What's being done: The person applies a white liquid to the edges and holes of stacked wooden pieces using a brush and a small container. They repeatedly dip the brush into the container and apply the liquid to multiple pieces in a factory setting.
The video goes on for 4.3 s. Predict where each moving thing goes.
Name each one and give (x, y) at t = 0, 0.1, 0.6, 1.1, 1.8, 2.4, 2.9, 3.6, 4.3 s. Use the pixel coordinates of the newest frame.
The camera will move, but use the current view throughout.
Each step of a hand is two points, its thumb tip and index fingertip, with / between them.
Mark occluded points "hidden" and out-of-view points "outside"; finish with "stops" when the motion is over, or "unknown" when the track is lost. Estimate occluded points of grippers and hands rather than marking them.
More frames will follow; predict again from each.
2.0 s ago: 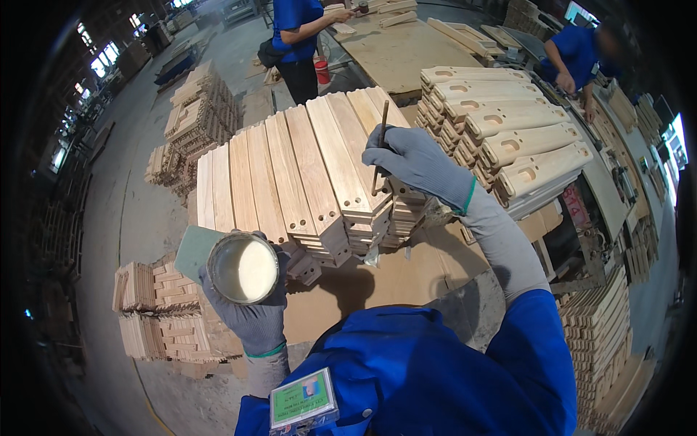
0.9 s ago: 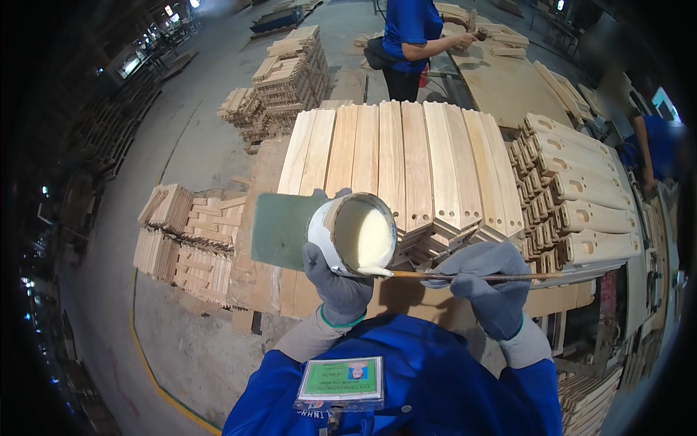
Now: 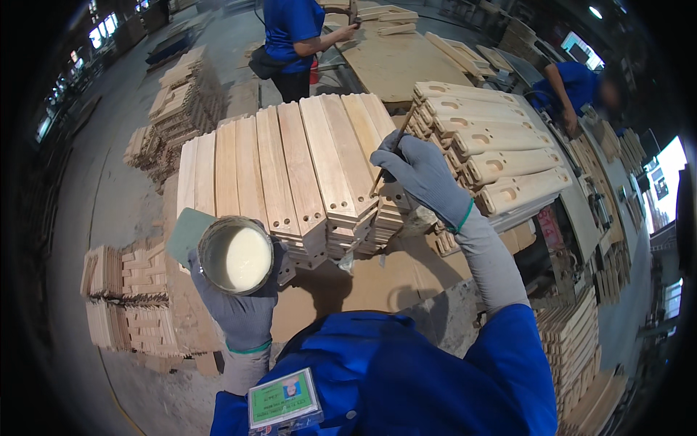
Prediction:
small white glue can: (236, 256) (234, 256) (238, 256) (253, 253) (259, 247) (283, 243) (276, 236) (258, 246) (256, 246)
thin wooden brush: (393, 149) (401, 148) (407, 153) (427, 151) (436, 157) (379, 244) (380, 278) (425, 154) (429, 157)
flat green pad: (193, 240) (192, 240) (194, 239) (206, 231) (207, 227) (223, 218) (219, 222) (207, 233) (206, 230)
left hand: (198, 258)/(225, 225) (212, 259)/(224, 226) (201, 259)/(225, 226) (205, 256)/(236, 222) (229, 250)/(234, 221) (221, 241)/(265, 206) (224, 248)/(250, 208) (272, 260)/(226, 235) (221, 251)/(230, 221)
right hand: (378, 155)/(386, 159) (385, 150)/(393, 157) (391, 163)/(400, 164) (413, 146)/(414, 153) (431, 154)/(428, 151) (391, 249)/(395, 245) (375, 281)/(379, 286) (406, 155)/(417, 161) (414, 157)/(422, 161)

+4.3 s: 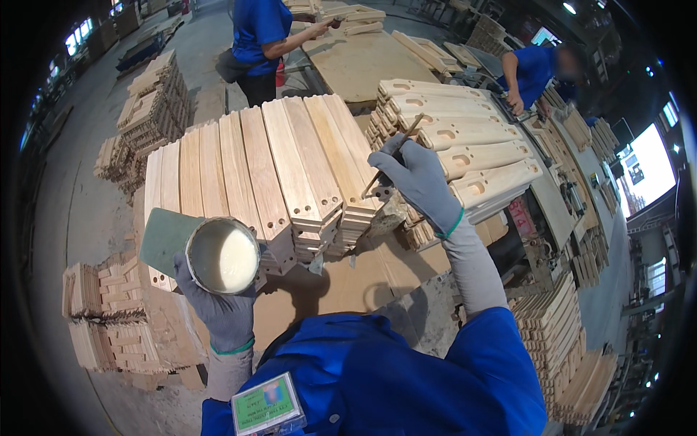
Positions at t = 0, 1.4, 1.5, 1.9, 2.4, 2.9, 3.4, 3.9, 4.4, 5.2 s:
small white glue can: (222, 256) (218, 267) (218, 266) (246, 267) (237, 298) (164, 341) (195, 346) (419, 300) (484, 293) (474, 258)
thin wooden brush: (392, 156) (413, 152) (415, 152) (383, 251) (330, 292) (225, 367) (291, 343) (506, 292) (533, 291) (511, 228)
flat green pad: (172, 243) (167, 251) (165, 252) (190, 239) (185, 261) (136, 343) (158, 331) (385, 273) (462, 270) (467, 214)
left hand: (188, 264)/(196, 233) (179, 270)/(198, 228) (200, 277)/(195, 234) (200, 274)/(216, 239) (187, 288)/(211, 260) (145, 351)/(158, 315) (226, 344)/(182, 321) (428, 308)/(413, 280) (476, 297)/(474, 273) (459, 228)/(474, 229)
right hand: (376, 156)/(385, 160) (400, 154)/(404, 155) (403, 152)/(406, 152) (362, 256)/(365, 241) (327, 307)/(327, 302) (244, 376)/(228, 370) (284, 353)/(283, 349) (503, 294)/(508, 290) (536, 285)/(531, 279) (507, 237)/(504, 233)

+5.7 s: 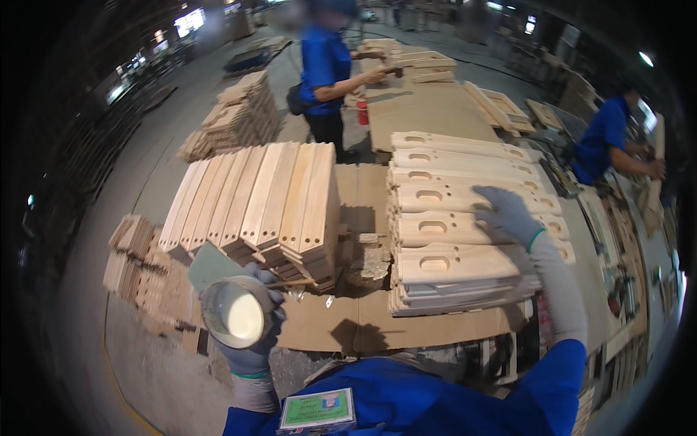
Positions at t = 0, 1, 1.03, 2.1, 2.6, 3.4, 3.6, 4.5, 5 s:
small white glue can: (236, 313) (258, 380) (254, 380) (138, 289) (138, 327) (116, 297) stops
thin wooden brush: (272, 287) (265, 352) (263, 350) (149, 272) (145, 309) (123, 282) stops
flat green pad: (216, 272) (228, 364) (226, 363) (127, 275) (124, 314) (106, 282) (108, 278) (105, 281) (105, 286)
pair of drilled wooden slats: (208, 201) (208, 201) (208, 201) (208, 201) (208, 201) (208, 201) (208, 201) (197, 207) (189, 195)
pair of drilled wooden slats: (270, 193) (270, 193) (270, 193) (270, 193) (270, 193) (263, 187) (254, 184) (230, 187) (230, 187)
pair of drilled wooden slats: (308, 194) (308, 194) (308, 194) (308, 194) (304, 194) (281, 183) stops
left hand: (207, 300)/(251, 269) (241, 381)/(241, 346) (238, 380)/(238, 343) (128, 287)/(139, 262) (126, 324)/(136, 298) (107, 294)/(119, 272) (108, 290)/(120, 268) (105, 291)/(118, 270) (106, 297)/(118, 274)
right hand: (474, 219)/(473, 191) (481, 202)/(468, 176) (480, 199)/(467, 176) (321, 281)/(332, 234) (314, 255)/(334, 196) (274, 239)/(289, 184) (262, 238)/(274, 185) (201, 261)/(198, 209) (182, 254)/(176, 210)

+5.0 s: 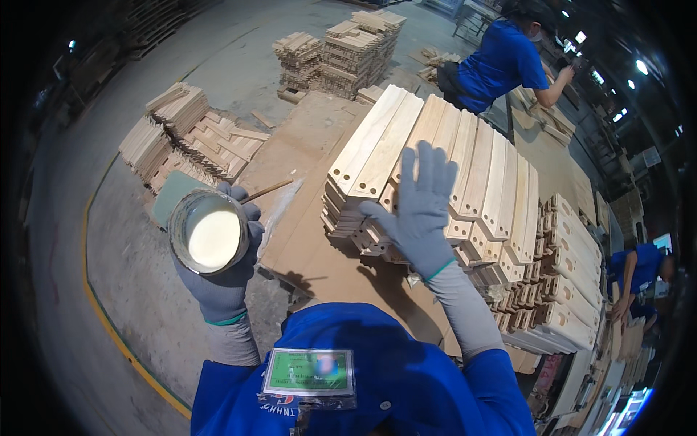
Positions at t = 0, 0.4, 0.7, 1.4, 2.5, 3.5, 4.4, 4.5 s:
small white glue can: (209, 232) (210, 229) (221, 214) (210, 210) (188, 175) (241, 190) (289, 200) (290, 193)
thin wooden brush: (231, 205) (233, 204) (247, 191) (244, 198) (217, 163) (287, 187) (340, 263) (351, 268)
flat green pad: (181, 199) (182, 199) (196, 178) (210, 158) (187, 141) (253, 141) (271, 133) (267, 129)
pair of drilled wooden slats: (376, 138) (380, 132) (385, 128) stops
left hand: (176, 223)/(220, 186) (174, 219)/(220, 187) (183, 194)/(238, 171) (191, 170)/(246, 178) (171, 164)/(210, 147) (232, 154)/(286, 161) (254, 158)/(300, 153) (251, 151)/(303, 148)
right hand: (367, 206)/(410, 150) (355, 189)/(397, 140) (360, 194)/(398, 155) (336, 242)/(366, 220) (485, 410)/(505, 396) (364, 314)/(387, 273) (317, 266)/(320, 251) (327, 271)/(327, 258)

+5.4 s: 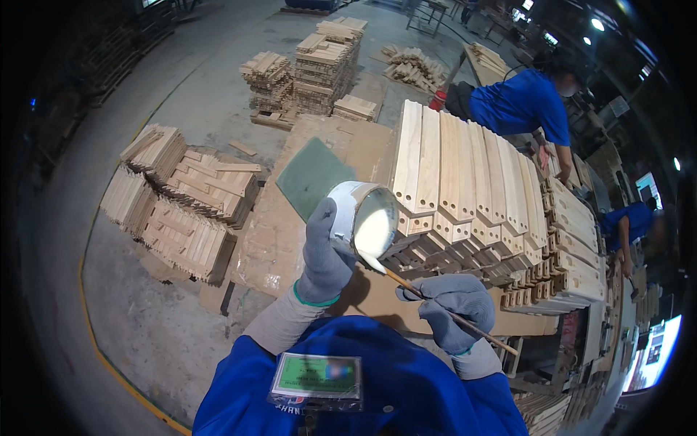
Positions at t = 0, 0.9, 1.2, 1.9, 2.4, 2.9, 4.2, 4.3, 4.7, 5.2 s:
small white glue can: (363, 220) (293, 233) (295, 232) (295, 231) (296, 228) (310, 228) (335, 229) (328, 228) stops
thin wooden brush: (441, 307) (436, 187) (434, 190) (450, 194) (469, 194) (460, 196) (495, 205) (484, 203) (478, 201) (484, 201)
flat green pad: (317, 181) (251, 206) (254, 203) (255, 200) (256, 195) (269, 190) (297, 196) (292, 197) stops
left hand: (324, 208)/(359, 186) (252, 222)/(281, 199) (254, 220)/(281, 197) (256, 217)/(283, 195) (254, 213)/(285, 191) (268, 209)/(300, 188) (295, 210)/(334, 195) (287, 209)/(324, 192) stops
right hand: (417, 304)/(418, 305) (413, 191)/(421, 200) (413, 196)/(424, 205) (432, 196)/(439, 208) (446, 194)/(450, 204) (442, 205)/(447, 206) (481, 200)/(482, 205) (468, 199)/(471, 207) (463, 199)/(466, 208) (466, 203)/(473, 215)

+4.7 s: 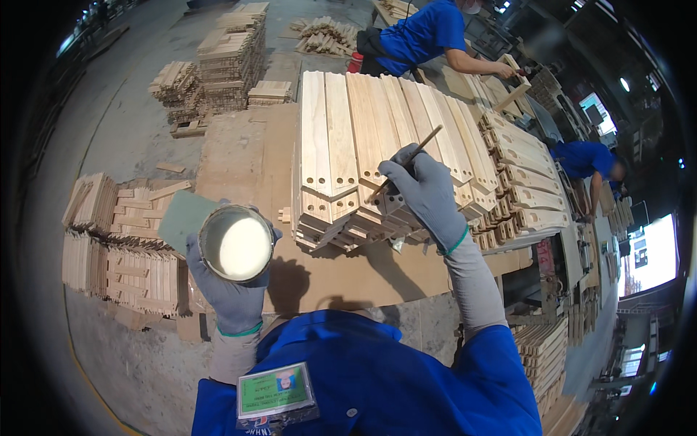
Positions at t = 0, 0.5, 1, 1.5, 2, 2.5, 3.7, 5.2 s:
small white glue can: (236, 244) (238, 242) (236, 240) (240, 239) (247, 240) (292, 232) (279, 232) (260, 232)
thin wooden brush: (405, 163) (413, 162) (430, 165) (440, 167) (435, 163) (442, 223) (465, 175) (463, 163)
flat green pad: (191, 223) (194, 220) (193, 217) (196, 215) (201, 214) (239, 191) (227, 207) (211, 206)
left hand: (191, 239)/(226, 204) (193, 235)/(230, 202) (192, 232)/(228, 199) (196, 235)/(232, 200) (201, 234)/(240, 198) (247, 219)/(270, 196) (233, 228)/(256, 195) (214, 225)/(244, 189)
right hand: (385, 166)/(393, 174) (391, 169)/(404, 180) (412, 166)/(417, 172) (424, 168)/(426, 170) (420, 173)/(423, 169) (449, 226)/(451, 215) (460, 165)/(458, 172) (449, 161)/(452, 168)

